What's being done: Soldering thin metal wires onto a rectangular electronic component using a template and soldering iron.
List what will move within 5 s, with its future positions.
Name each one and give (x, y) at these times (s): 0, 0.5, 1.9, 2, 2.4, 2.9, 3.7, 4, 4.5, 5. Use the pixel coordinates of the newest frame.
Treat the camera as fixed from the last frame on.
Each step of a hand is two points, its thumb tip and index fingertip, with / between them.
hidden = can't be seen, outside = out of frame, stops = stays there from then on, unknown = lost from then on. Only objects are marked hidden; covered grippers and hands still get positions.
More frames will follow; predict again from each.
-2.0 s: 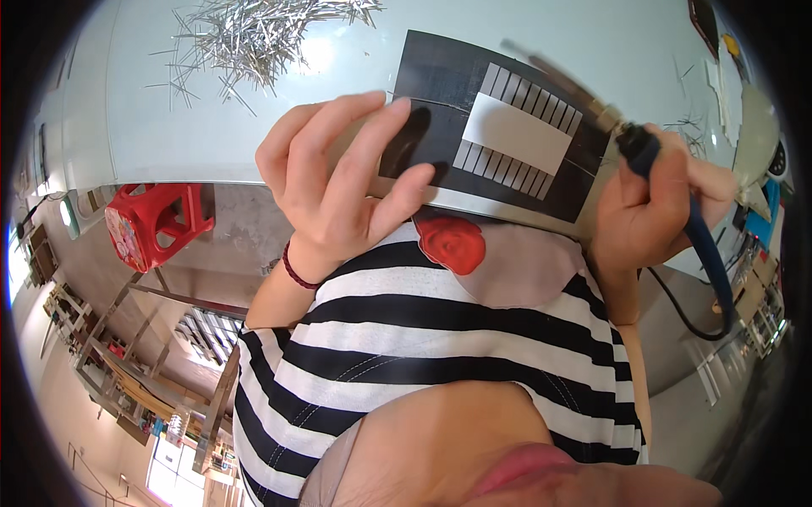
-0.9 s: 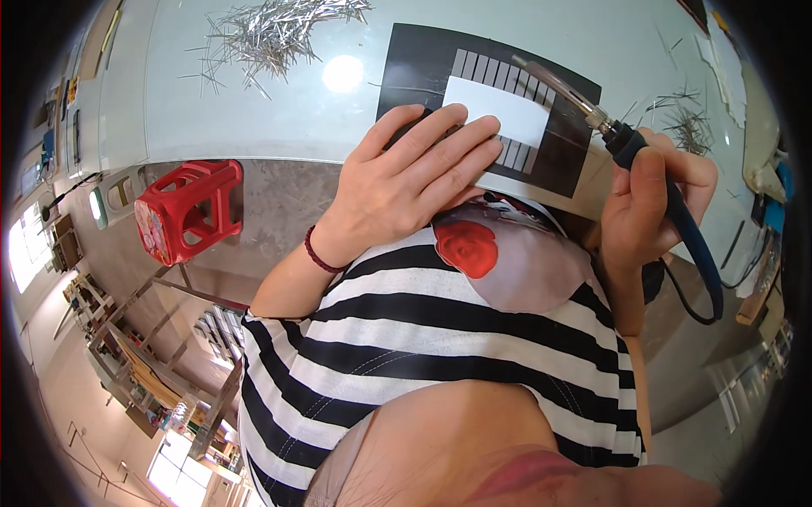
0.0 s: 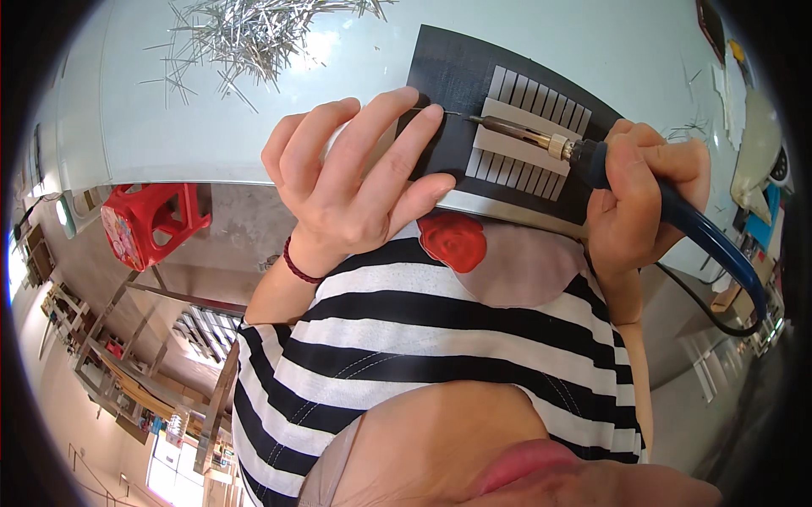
blue-handled soldering iron: (586, 157) (578, 164) (655, 192) (663, 194) (653, 186) (652, 180) (666, 199) (665, 213) (708, 241) (660, 179)
gray slatted component with white strip: (529, 133) (529, 133) (529, 133) (529, 133) (529, 133) (529, 133) outside hidden hidden hidden
gray slatted component with white strip: hidden hidden hidden hidden hidden hidden outside outside outside (578, 19)
thin metal wire: (441, 112) (441, 110) (446, 107) (456, 111) (450, 103) (425, 108) hidden hidden hidden hidden
left hand: (448, 174)/(425, 116) (448, 170)/(426, 110) (445, 124)/(449, 108) (449, 118)/(450, 105) (432, 101)/(438, 100) (484, 195)/(493, 157) outside unknown
right hand: (601, 138)/(639, 171) (606, 157)/(626, 180) (676, 191)/(685, 207) (680, 193)/(687, 213) (663, 178)/(681, 185) (670, 177)/(673, 201) (684, 204)/(681, 218) (686, 220)/(680, 234) (696, 320)/(708, 228) (604, 208)/(637, 197)

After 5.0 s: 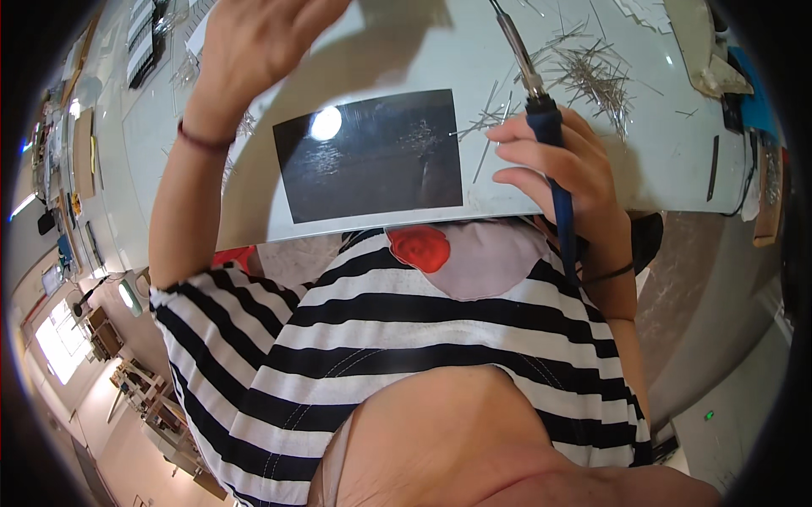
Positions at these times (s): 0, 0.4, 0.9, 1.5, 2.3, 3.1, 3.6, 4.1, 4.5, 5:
blue-handled soldering iron: (543, 115) (512, 87) (501, 74) (491, 80) (542, 107) (542, 132) (531, 135) (545, 137) (539, 135) (534, 146)
gray slatted component with white strip: (385, 38) (380, 149) (388, 142) (382, 142) (390, 142) stops
thin metal wire: hidden (477, 127) (462, 128) (458, 130) (471, 138) stops
left hand: (341, 5)/outside (389, 201)/(391, 155) (422, 204)/(407, 153) (419, 195)/(399, 154) (420, 197)/(402, 153) (427, 199)/(410, 151) stops
right hand: (508, 174)/(509, 146) (475, 154)/(475, 123) (468, 135)/(465, 115) (470, 134)/(458, 115) (559, 126)/(565, 94) (561, 116)/(570, 121) (531, 116)/(558, 128) (554, 116)/(572, 129) (546, 114)/(565, 127) (540, 127)/(564, 135)

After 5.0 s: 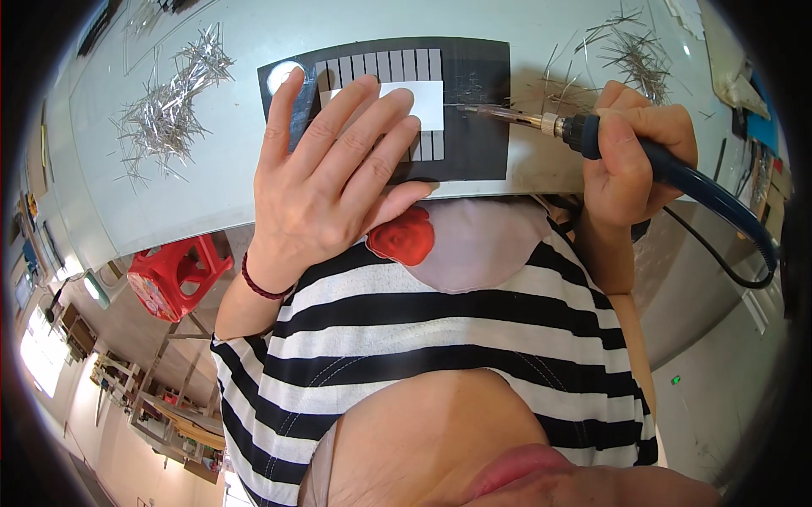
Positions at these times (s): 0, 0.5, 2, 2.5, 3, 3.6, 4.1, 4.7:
blue-handled soldering iron: (581, 133) (577, 131) (623, 113) (639, 105) (580, 101) (541, 102) (455, 112) (438, 118)
thin metal wire: hidden hidden hidden hidden (267, 117) (300, 139) (312, 121) (314, 124)
left hand: (419, 184)/(408, 116) (420, 185)/(408, 116) (417, 181)/(399, 126) (228, 156)/(201, 142) (283, 166)/(240, 118) (318, 199)/(284, 139) (338, 183)/(296, 127) (339, 179)/(299, 132)
right hand: (592, 113)/(620, 128) (584, 110)/(614, 126) (647, 100)/(641, 107) (670, 88)/(662, 110) (615, 81)/(616, 95) (575, 79)/(583, 87) (467, 86)/(500, 90) (450, 99)/(479, 97)

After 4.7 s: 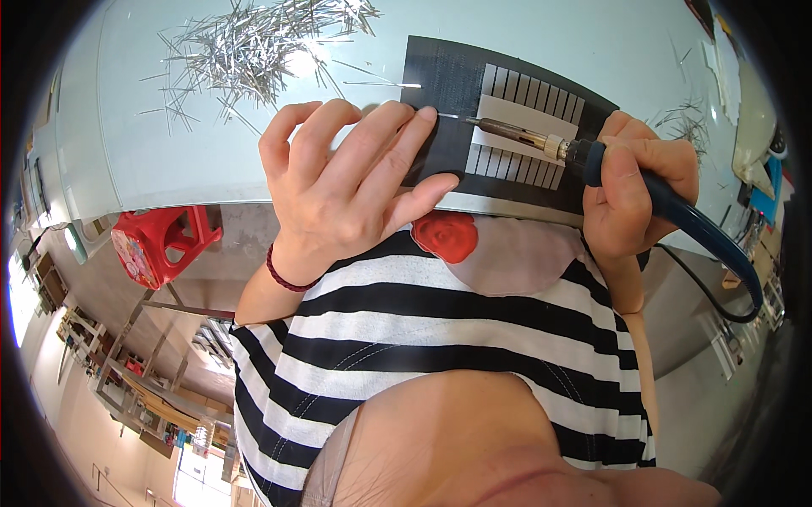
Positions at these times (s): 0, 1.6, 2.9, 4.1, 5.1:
blue-handled soldering iron: (584, 158) (579, 154) (577, 171) (703, 173) (699, 191)
gray slatted component with white strip: (525, 128) (525, 128) (525, 128) (473, 139) hidden
left hand: (448, 174)/(420, 116) (446, 172)/(423, 113) (453, 167)/(419, 98) (436, 163)/(455, 141) unknown
right hand: (595, 148)/(622, 158) (606, 152)/(613, 154) (592, 171)/(606, 160) (695, 200)/(688, 172) (686, 243)/(675, 196)

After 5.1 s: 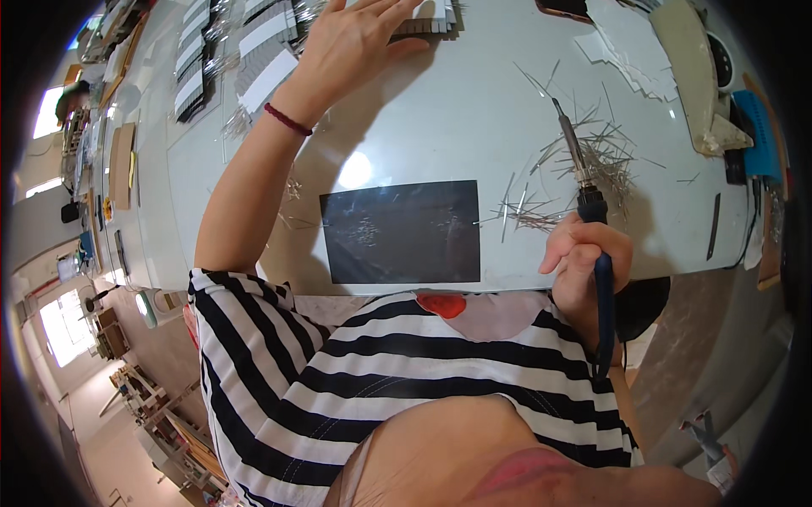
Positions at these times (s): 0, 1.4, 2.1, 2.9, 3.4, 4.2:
blue-handled soldering iron: (591, 205) (517, 164) (522, 170) (566, 225) (543, 234) (542, 227)
gray slatted component with white strip: (421, 13) (416, 225) stops
left hand: (415, 45)/outside (443, 288)/(428, 231) (441, 282)/(433, 228) (438, 283)/(428, 231) (438, 285)/(427, 233) unknown
right hand: (582, 267)/(573, 224) (484, 210)/(488, 190) (485, 212)/(489, 192) (582, 208)/(590, 212) (554, 223)/(567, 231) (552, 213)/(568, 222)

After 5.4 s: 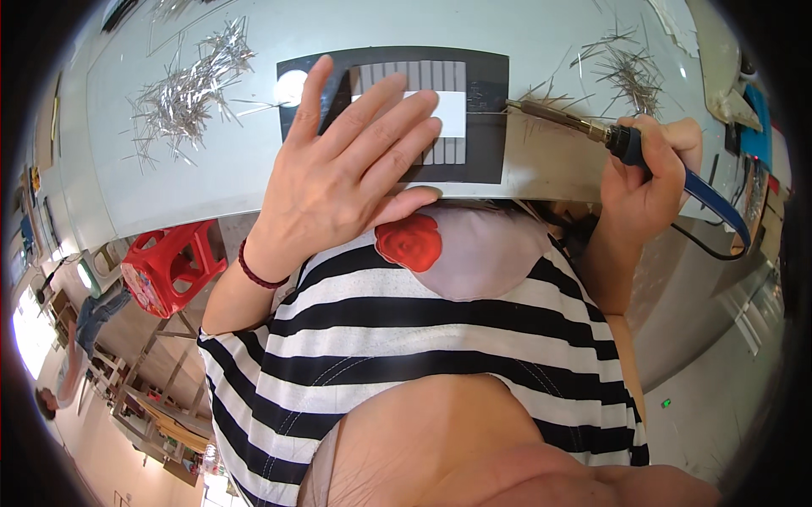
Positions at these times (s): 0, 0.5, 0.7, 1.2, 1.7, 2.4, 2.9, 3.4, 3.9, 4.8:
blue-handled soldering iron: (624, 143) (620, 136) (595, 136) (533, 130) (525, 133) (517, 133) (516, 130) (507, 116) (581, 124) (609, 74)
gray slatted component with white strip: (409, 114) (409, 114) (409, 114) (409, 114) (409, 114) (409, 114) (409, 114) (409, 114) (409, 114) (356, 104)
thin metal wire: (500, 113) (500, 113) hidden hidden hidden hidden hidden hidden hidden (460, 89)
thin metal wire: (258, 103) (288, 107) (328, 126) (363, 117) (375, 117) (372, 117) (369, 116) (364, 105) (364, 105) hidden
left hand: (429, 190)/(430, 120) (310, 162)/(275, 118) (348, 183)/(310, 131) (383, 174)/(342, 125) (395, 171)/(360, 116) (384, 164)/(357, 118) (384, 164)/(353, 117) (383, 160)/(329, 104) (392, 169)/(326, 111) (329, 127)/(341, 97)
right hand: (644, 126)/(646, 141) (642, 122)/(638, 134) (619, 112)/(625, 138) (545, 116)/(566, 127) (535, 115)/(563, 128) (528, 116)/(558, 125) (525, 112)/(555, 123) (512, 108)/(539, 119) (583, 105)/(602, 118) (639, 88)/(618, 54)

